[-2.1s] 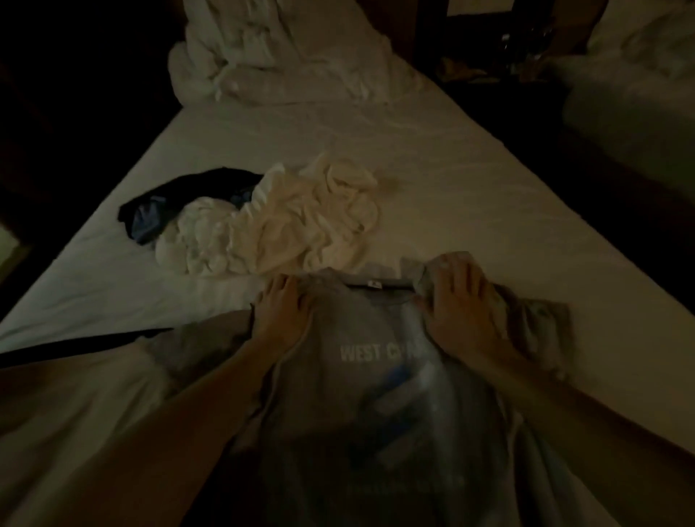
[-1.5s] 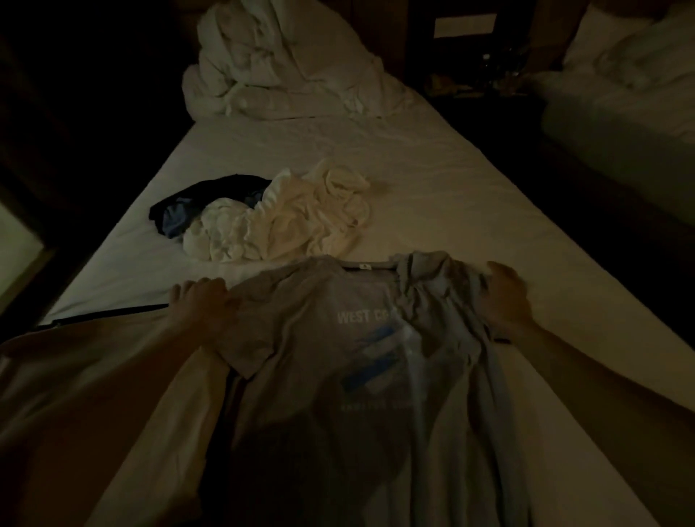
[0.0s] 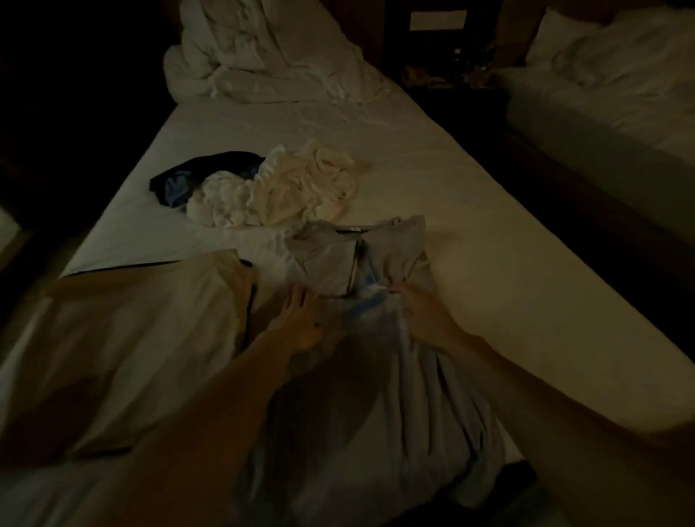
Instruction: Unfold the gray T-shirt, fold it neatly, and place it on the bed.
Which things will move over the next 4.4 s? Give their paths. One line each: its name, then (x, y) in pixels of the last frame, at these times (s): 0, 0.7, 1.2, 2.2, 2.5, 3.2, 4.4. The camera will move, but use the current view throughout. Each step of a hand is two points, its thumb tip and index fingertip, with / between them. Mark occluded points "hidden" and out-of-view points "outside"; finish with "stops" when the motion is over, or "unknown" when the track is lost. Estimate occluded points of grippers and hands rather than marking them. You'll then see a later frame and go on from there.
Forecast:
gray printed T-shirt: (367, 353) (381, 417) (382, 408) (383, 420) (380, 416) (395, 435) (362, 276)
left hand: (321, 324)/(311, 291) (285, 460)/(278, 442) (301, 512)/(312, 486) outside/(336, 490) outside/(332, 490) (313, 459)/(309, 454) (290, 220)/(286, 226)
right hand: (399, 311)/(388, 291) (472, 437)/(485, 438) (466, 458)/(473, 435) (480, 491)/(450, 486) (465, 505)/(462, 497) (496, 463)/(503, 459) (410, 213)/(413, 230)

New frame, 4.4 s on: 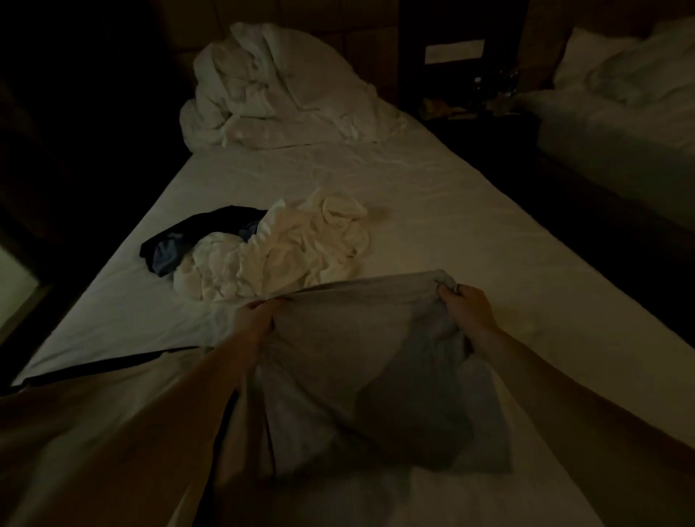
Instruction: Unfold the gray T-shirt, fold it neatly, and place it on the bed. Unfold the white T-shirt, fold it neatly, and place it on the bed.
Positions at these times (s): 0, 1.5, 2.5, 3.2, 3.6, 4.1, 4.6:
gray printed T-shirt: (375, 375) (343, 386) (184, 463) (195, 463) (100, 460) stops
left hand: (284, 298)/(281, 303) outside outside (46, 409)/(44, 365) (237, 389)/(222, 344) (288, 303)/(274, 274) (258, 280)/(256, 262)
right hand: (436, 283)/(441, 305) outside (166, 352)/(176, 344) (234, 361)/(256, 345) (331, 362)/(343, 303) (343, 291)/(342, 257) (326, 279)/(323, 272)

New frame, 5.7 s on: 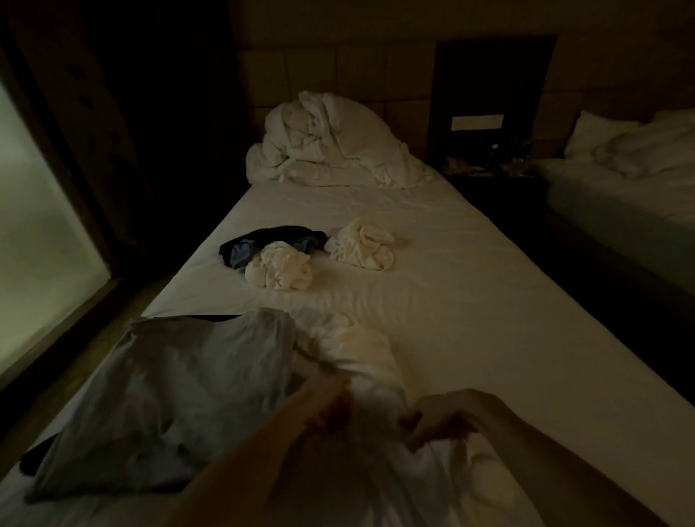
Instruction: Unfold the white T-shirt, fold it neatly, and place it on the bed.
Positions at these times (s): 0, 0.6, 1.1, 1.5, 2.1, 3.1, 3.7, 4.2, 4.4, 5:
plain white T-shirt: (380, 413) (393, 415) (415, 408) (400, 410) (375, 394) (399, 373) (526, 367) (471, 315) (424, 326) (398, 373)
left hand: (353, 396)/(354, 421) (380, 340)/(397, 343) (389, 345)/(382, 338) (369, 323)/(366, 311) (342, 289)/(324, 273) (297, 217)/(296, 244) outside/(283, 10) (366, 77)/(322, 104) (359, 186)/(334, 200) (350, 285)/(340, 292)
right hand: (406, 448)/(404, 443) (398, 330)/(389, 332) (480, 280)/(451, 318) (450, 325)/(450, 323) (436, 311)/(449, 324) (511, 236)/(512, 247) outside (655, 63)/(656, 105) (510, 178)/(512, 183) (433, 287)/(439, 290)

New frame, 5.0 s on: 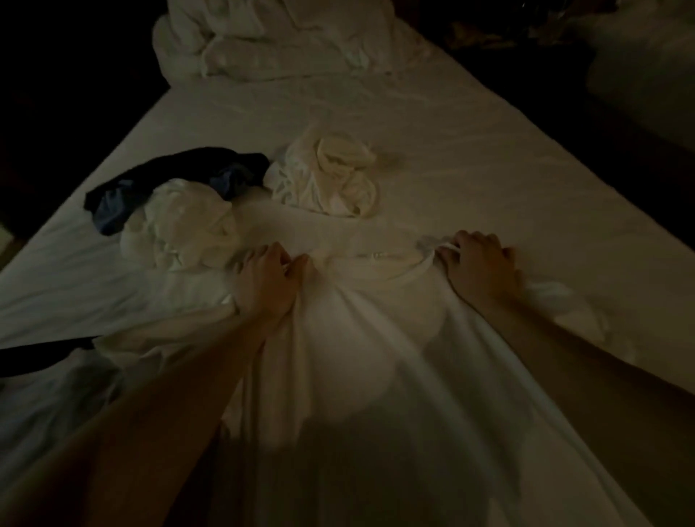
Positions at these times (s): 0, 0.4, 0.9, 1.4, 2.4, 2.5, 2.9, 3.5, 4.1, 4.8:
plain white T-shirt: (391, 402) (392, 436) (419, 436) (408, 472) outside outside outside outside hidden outside
left hand: (300, 256)/(284, 267) (220, 332)/(176, 307) (294, 222)/(299, 221) (327, 371)/(320, 323) outside outside outside outside unknown
right hand: (446, 246)/(456, 248) (524, 283)/(534, 272) (602, 308)/(614, 302) (371, 323)/(385, 281) outside outside outside outside unknown

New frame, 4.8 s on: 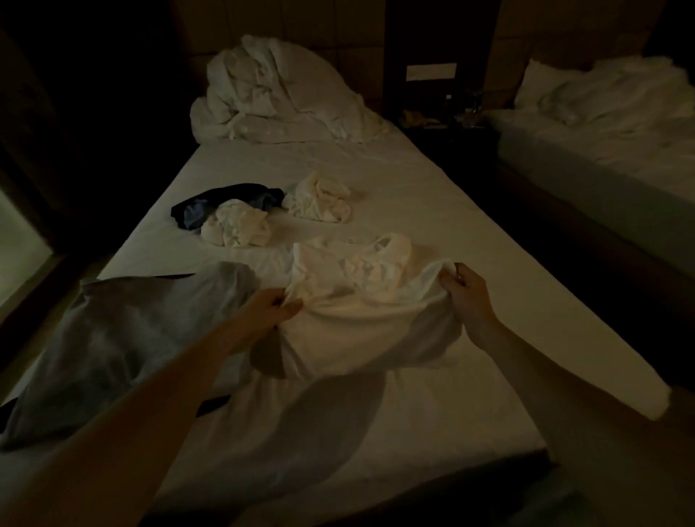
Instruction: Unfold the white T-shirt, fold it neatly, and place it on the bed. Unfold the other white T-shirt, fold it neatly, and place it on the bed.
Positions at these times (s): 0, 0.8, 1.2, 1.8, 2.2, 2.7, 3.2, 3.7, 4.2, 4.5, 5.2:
plain white T-shirt: (364, 315) (358, 295) (353, 256) (357, 266) (230, 406) (72, 344) (172, 342) (171, 340) (151, 341) stops
left hand: (301, 297)/(303, 301) (310, 241)/(304, 251) (290, 217)/(288, 226) (241, 188)/(229, 185) (67, 159)/(68, 145) outside (123, 278)/(119, 276) (176, 264)/(165, 242) (270, 243)/(253, 223) (245, 239)/(229, 227) (233, 227)/(234, 234)
right hand: (438, 270)/(435, 279) (387, 233)/(396, 238) (402, 199)/(403, 212) (449, 140)/(453, 142) (423, 128)/(420, 127) (199, 215)/(214, 221) (244, 263)/(251, 269) (276, 255)/(289, 246) (309, 238)/(317, 210) (281, 233)/(281, 209) (248, 203)/(248, 204)

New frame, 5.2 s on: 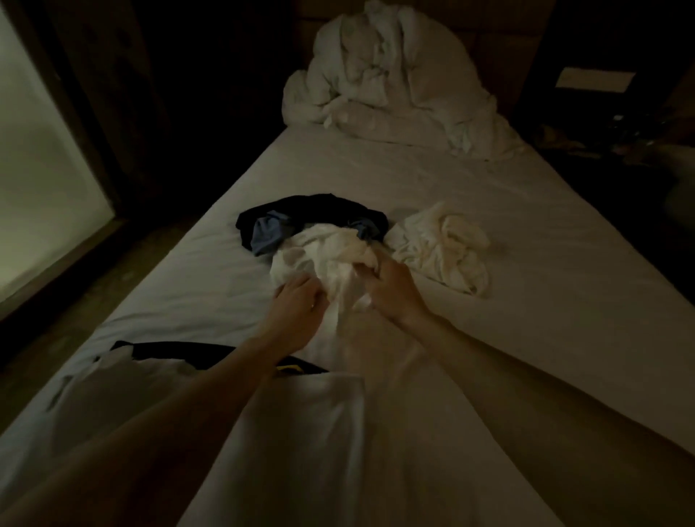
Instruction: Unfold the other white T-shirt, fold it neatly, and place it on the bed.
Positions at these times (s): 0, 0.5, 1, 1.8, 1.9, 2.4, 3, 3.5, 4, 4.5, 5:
white T-shirt with black logo: (326, 266) outside outside outside outside outside outside outside hidden hidden hidden
left hand: (324, 290)/(325, 301) outside outside/(438, 507) (438, 518)/(416, 457) outside/(452, 469) outside outside outside unknown
right hand: (360, 259)/(357, 256) outside outside outside outside outside outside outside unknown

